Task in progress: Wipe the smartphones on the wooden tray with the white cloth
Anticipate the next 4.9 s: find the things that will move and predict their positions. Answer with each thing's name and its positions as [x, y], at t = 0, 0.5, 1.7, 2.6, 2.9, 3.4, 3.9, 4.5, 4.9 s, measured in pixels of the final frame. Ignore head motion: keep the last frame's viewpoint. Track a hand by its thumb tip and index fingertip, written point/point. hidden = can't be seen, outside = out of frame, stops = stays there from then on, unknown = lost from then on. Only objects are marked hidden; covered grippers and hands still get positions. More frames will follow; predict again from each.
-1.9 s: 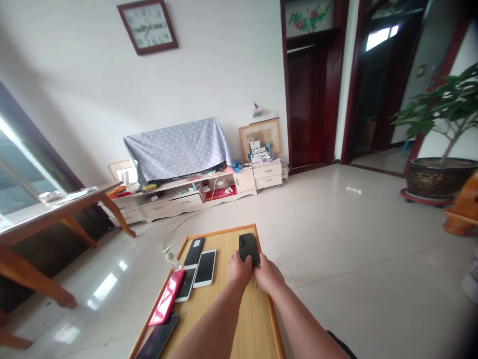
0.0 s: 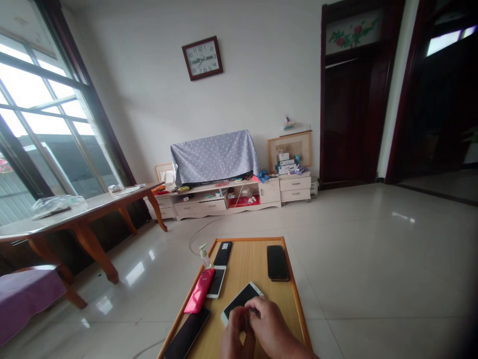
white smartphone: [242, 304] [242, 309] [231, 338] [228, 341] [229, 341] [227, 338] [232, 334] [227, 337] [232, 335]
small white cloth: [252, 311] [258, 331] hidden [231, 334] [227, 333] [220, 331] [207, 337] [227, 313] [211, 332]
left hand: [251, 322]/[249, 314] [233, 336]/[226, 313] outside/[213, 336] outside/[211, 335] outside/[210, 334] outside/[209, 335] outside/[207, 326] outside/[208, 326] outside/[210, 328]
right hand: [250, 311]/[245, 312] [263, 320]/[263, 323] outside/[218, 345] [229, 350]/[226, 343] [223, 348]/[223, 336] [218, 345]/[215, 332] [206, 350]/[204, 337] [222, 331]/[224, 316] [210, 350]/[209, 331]

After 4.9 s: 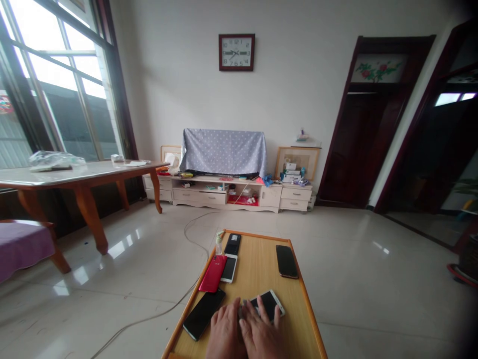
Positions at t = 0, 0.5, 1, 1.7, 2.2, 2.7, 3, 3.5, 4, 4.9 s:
small white cloth: [243, 305] [257, 317] [259, 313] [277, 298] [275, 296] [274, 294] [259, 304] [258, 308] [257, 306] [269, 295]
left hand: [241, 332]/[240, 303] [245, 338]/[243, 306] [248, 338]/[245, 309] [247, 339]/[245, 309] [247, 339]/[245, 308] [247, 339]/[245, 308] [247, 335]/[245, 308] [247, 334]/[245, 308] [247, 334]/[245, 308] [247, 340]/[245, 308]
right hand: [245, 319]/[240, 305] [257, 333]/[252, 320] [257, 328]/[255, 316] [273, 314]/[271, 299] [273, 310]/[273, 294] [269, 309]/[268, 294] [257, 321]/[255, 305] [255, 327]/[253, 311] [256, 323]/[254, 307] [267, 304]/[267, 291]

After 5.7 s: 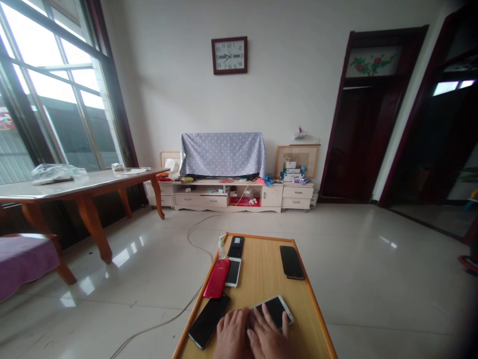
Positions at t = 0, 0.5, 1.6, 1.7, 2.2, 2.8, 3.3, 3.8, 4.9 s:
small white cloth: [252, 312] hidden [261, 322] [254, 315] [251, 322] [258, 317] [266, 321] [270, 316] [274, 307]
right hand: [252, 326]/[247, 313] [251, 323]/[246, 311] [257, 341]/[252, 329] [257, 329]/[249, 319] [255, 334]/[246, 324] [258, 332]/[252, 320] [263, 339]/[260, 324] [268, 335]/[264, 319] [274, 327]/[270, 310]

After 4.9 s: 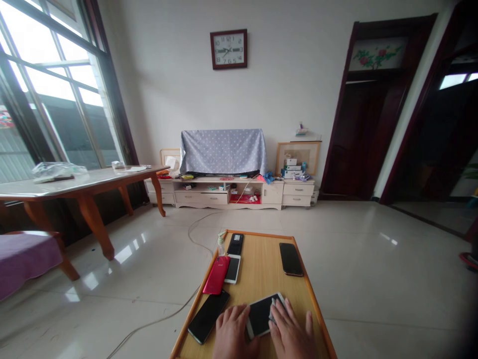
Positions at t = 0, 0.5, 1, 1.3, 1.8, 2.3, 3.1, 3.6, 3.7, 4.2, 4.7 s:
small white cloth: [273, 304] [271, 302] [273, 297] [280, 310] [279, 300] [276, 293] [274, 314] [268, 314] [279, 307] [275, 298] [274, 296]
right hand: [271, 323]/[269, 307] [271, 315]/[269, 299] [272, 311]/[271, 296] [277, 330]/[274, 312] [275, 318]/[275, 301] [276, 305]/[276, 291] [270, 335]/[267, 319] [264, 335]/[263, 318] [277, 320]/[276, 305] [272, 316]/[270, 302] [273, 311]/[271, 298]

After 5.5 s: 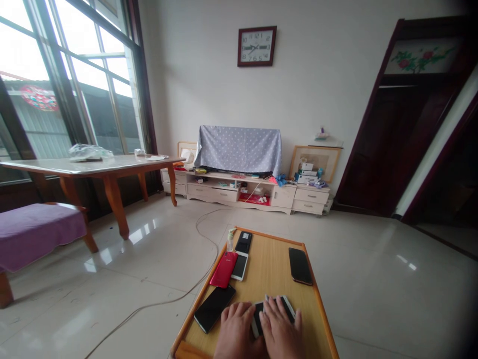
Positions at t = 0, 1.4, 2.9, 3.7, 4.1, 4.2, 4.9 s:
small white cloth: [267, 299] [273, 302] [276, 317] [278, 310] [287, 301] [283, 303] [258, 310]
left hand: [259, 336]/[259, 311] [259, 337]/[254, 303] [259, 340]/[256, 309] [259, 338]/[256, 310] [259, 338]/[256, 308] stops
right hand: [262, 315]/[261, 302] [270, 316]/[267, 305] [278, 334]/[275, 318] [272, 330]/[271, 314] [283, 318]/[283, 304] [276, 322]/[276, 307] [257, 327]/[254, 313]

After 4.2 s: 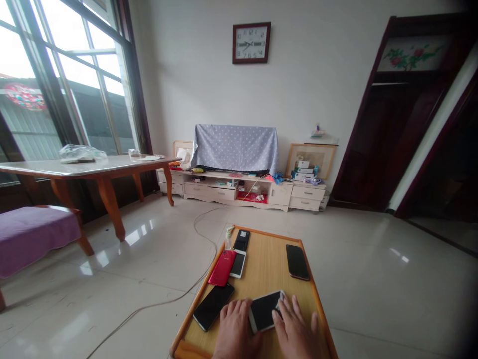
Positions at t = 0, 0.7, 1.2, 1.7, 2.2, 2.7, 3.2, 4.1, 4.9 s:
small white cloth: [281, 298] [257, 306] [260, 303] [262, 300] [265, 297] [276, 296] [271, 310] [262, 313] [278, 296]
right hand: [274, 317]/[274, 303] [255, 323]/[252, 309] [253, 315]/[247, 302] [251, 314]/[246, 301] [262, 314]/[260, 301] [272, 309]/[269, 299] [273, 323]/[267, 313] [262, 330]/[259, 318] [276, 310]/[272, 300]

